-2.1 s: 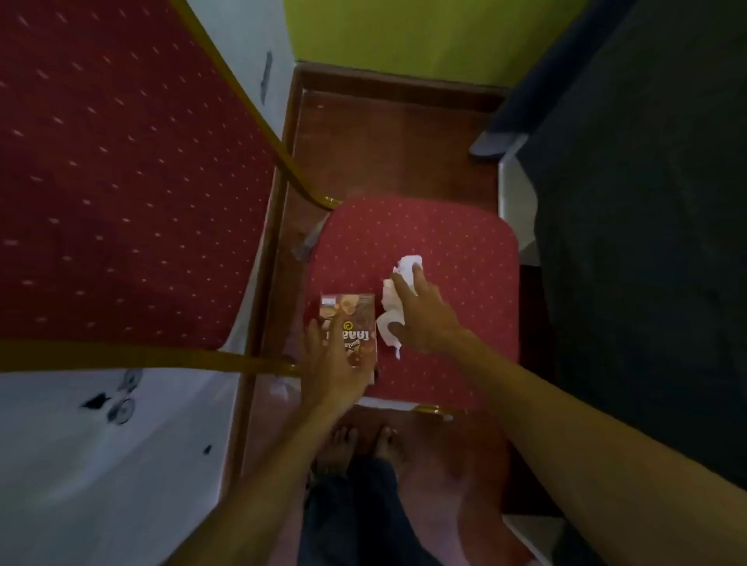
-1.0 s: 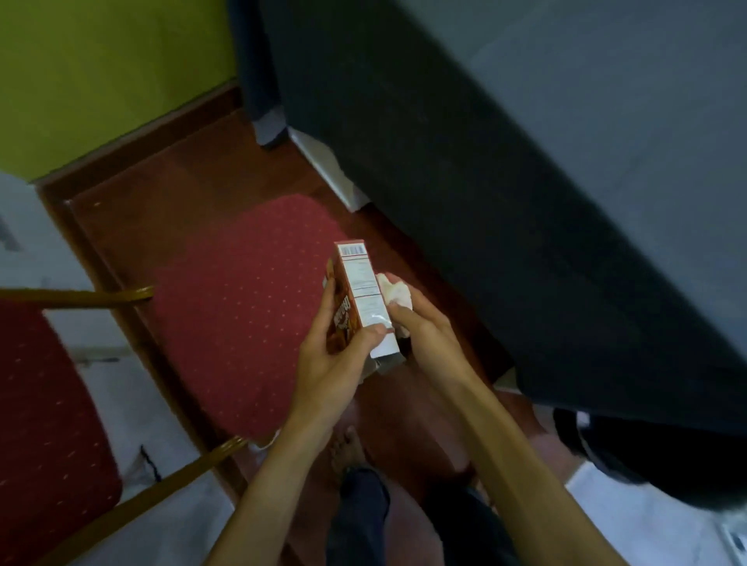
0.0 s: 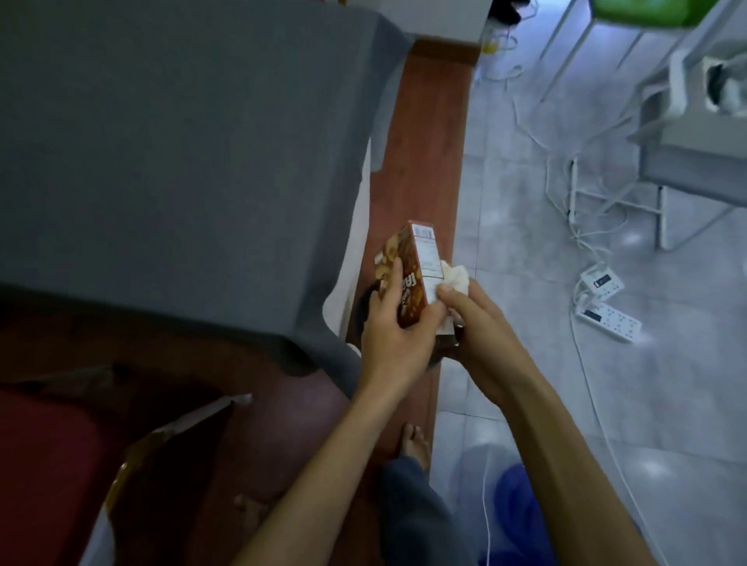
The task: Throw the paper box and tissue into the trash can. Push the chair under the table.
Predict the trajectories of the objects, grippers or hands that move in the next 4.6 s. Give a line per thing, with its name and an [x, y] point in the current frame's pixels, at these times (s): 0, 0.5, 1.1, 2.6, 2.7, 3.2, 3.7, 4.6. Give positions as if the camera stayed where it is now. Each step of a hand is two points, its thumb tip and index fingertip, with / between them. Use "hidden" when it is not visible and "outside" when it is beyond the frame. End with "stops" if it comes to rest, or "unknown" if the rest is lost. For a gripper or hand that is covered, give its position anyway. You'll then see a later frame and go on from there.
brown paper box: [417, 274] [398, 318] [403, 333] hidden hidden hidden hidden hidden
small crumpled white tissue: [455, 279] [415, 316] [414, 319] hidden hidden hidden hidden hidden
red padded chair with gold frame: [41, 478] [41, 478] [41, 478] [41, 478] [41, 478] outside outside outside
left hand: [444, 292]/[402, 250] [410, 328]/[399, 313] [410, 343]/[404, 331] unknown
right hand: [440, 288]/[428, 268] [408, 326]/[404, 317] [418, 338]/[417, 328] outside outside unknown

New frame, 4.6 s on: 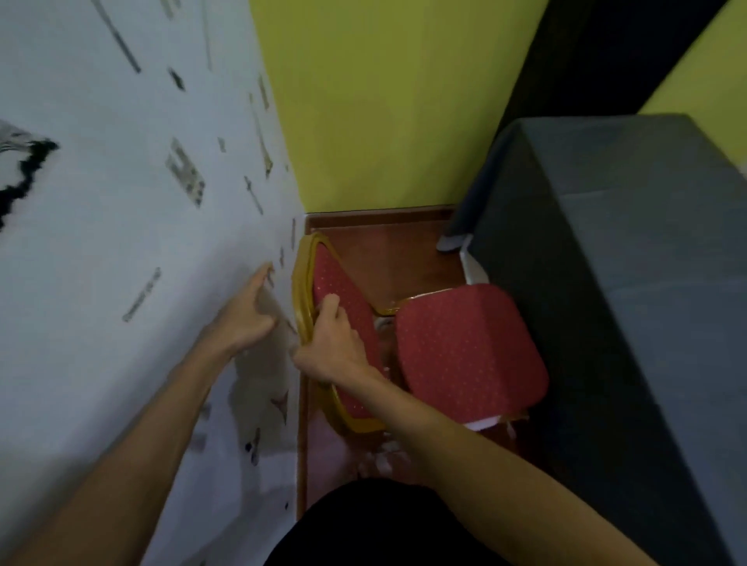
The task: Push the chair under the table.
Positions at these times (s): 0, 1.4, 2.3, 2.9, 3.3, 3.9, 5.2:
red padded chair with gold frame: [420, 356] [454, 406] [506, 353] [527, 328] [516, 308] [515, 306] [489, 312]
left hand: [271, 323]/[268, 268] [350, 416]/[370, 390] [435, 328]/[452, 311] [473, 282]/[491, 275] [506, 279]/[523, 270] [511, 277]/[527, 267] outside
right hand: [292, 349]/[320, 312] [378, 505]/[399, 440] [458, 382]/[470, 385] [498, 339]/[504, 338] [534, 322]/[543, 318] [539, 327]/[552, 314] outside

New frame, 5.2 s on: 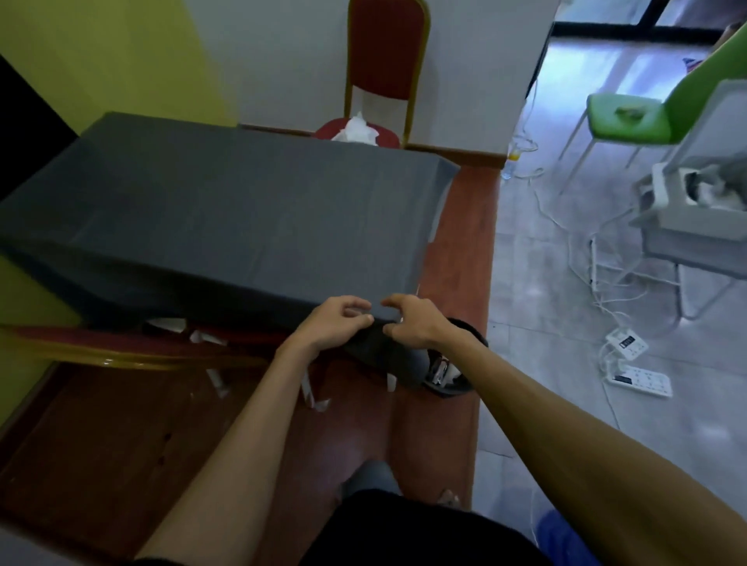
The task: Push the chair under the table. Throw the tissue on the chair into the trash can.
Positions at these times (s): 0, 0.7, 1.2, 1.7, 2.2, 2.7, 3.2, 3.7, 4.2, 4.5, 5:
large bunch of crumpled white tissue: [356, 132] [356, 132] [356, 132] [356, 132] [356, 132] [356, 132] [355, 130] [359, 141] [384, 123] [424, 111] [451, 196]
left hand: [372, 318]/[373, 308] [412, 280]/[407, 277] [465, 247]/[461, 243] [498, 196]/[491, 195] [464, 134]/[458, 135] [401, 117]/[396, 120] [351, 136]/[333, 136] [358, 140]/[364, 140] [388, 127]/[389, 129] [428, 115]/[428, 118] [460, 197]/[452, 198]
right hand: [386, 329]/[386, 302] [445, 247]/[431, 234] [497, 227]/[481, 217] [508, 183]/[492, 178] [469, 127]/[455, 126] [408, 114]/[399, 114] [360, 126]/[351, 114] [361, 137]/[361, 140] [388, 119]/[388, 121] [432, 114]/[430, 112] [468, 193]/[460, 195]

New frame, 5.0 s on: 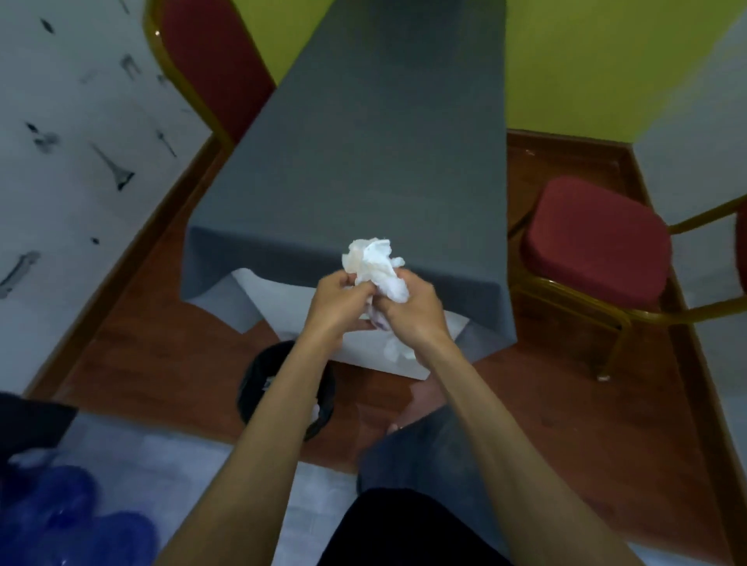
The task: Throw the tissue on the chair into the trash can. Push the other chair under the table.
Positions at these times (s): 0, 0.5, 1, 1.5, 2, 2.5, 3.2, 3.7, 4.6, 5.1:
large bunch of crumpled white tissue: [376, 274] [276, 371] [282, 396] [285, 387] stops
red padded chair with gold frame: [630, 251] [630, 251] [630, 251] [630, 251] [630, 251] [630, 251] [630, 251] [648, 255] [618, 266] [577, 241]
left hand: [375, 290]/[378, 281] [269, 371]/[273, 368] [274, 410]/[279, 412] [287, 388]/[293, 380] [426, 325]/[435, 312] [676, 246]/[675, 240] outside outside outside outside
right hand: [375, 297]/[372, 285] [276, 378]/[271, 372] [288, 410]/[285, 389] [296, 396]/[288, 382] [442, 352]/[448, 323] [661, 292]/[660, 269] outside outside outside outside

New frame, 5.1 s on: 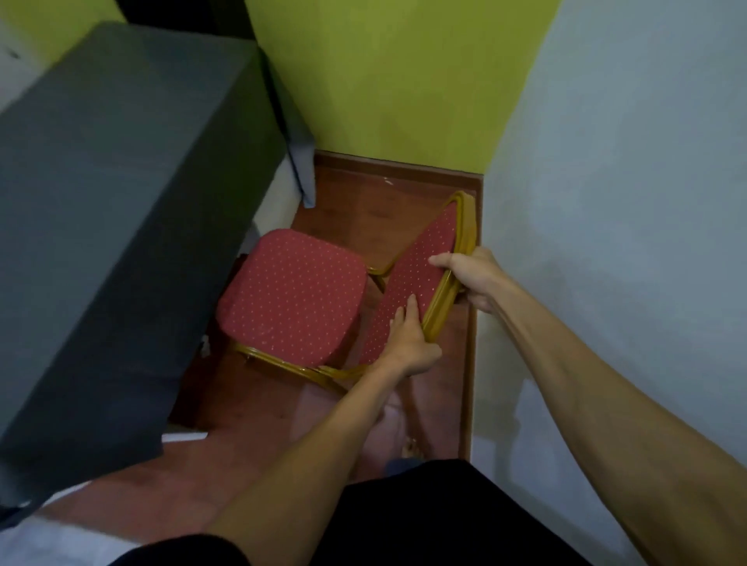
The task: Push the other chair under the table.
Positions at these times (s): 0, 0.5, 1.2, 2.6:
red padded chair with gold frame: [338, 309] [294, 280] [269, 259] [239, 252]
left hand: [436, 354]/[408, 295] [335, 314]/[316, 268] [290, 261]/[279, 219] [242, 259]/[242, 216]
right hand: [429, 262]/[435, 259] [333, 225]/[342, 231] [278, 174]/[292, 184] [228, 169]/[246, 182]

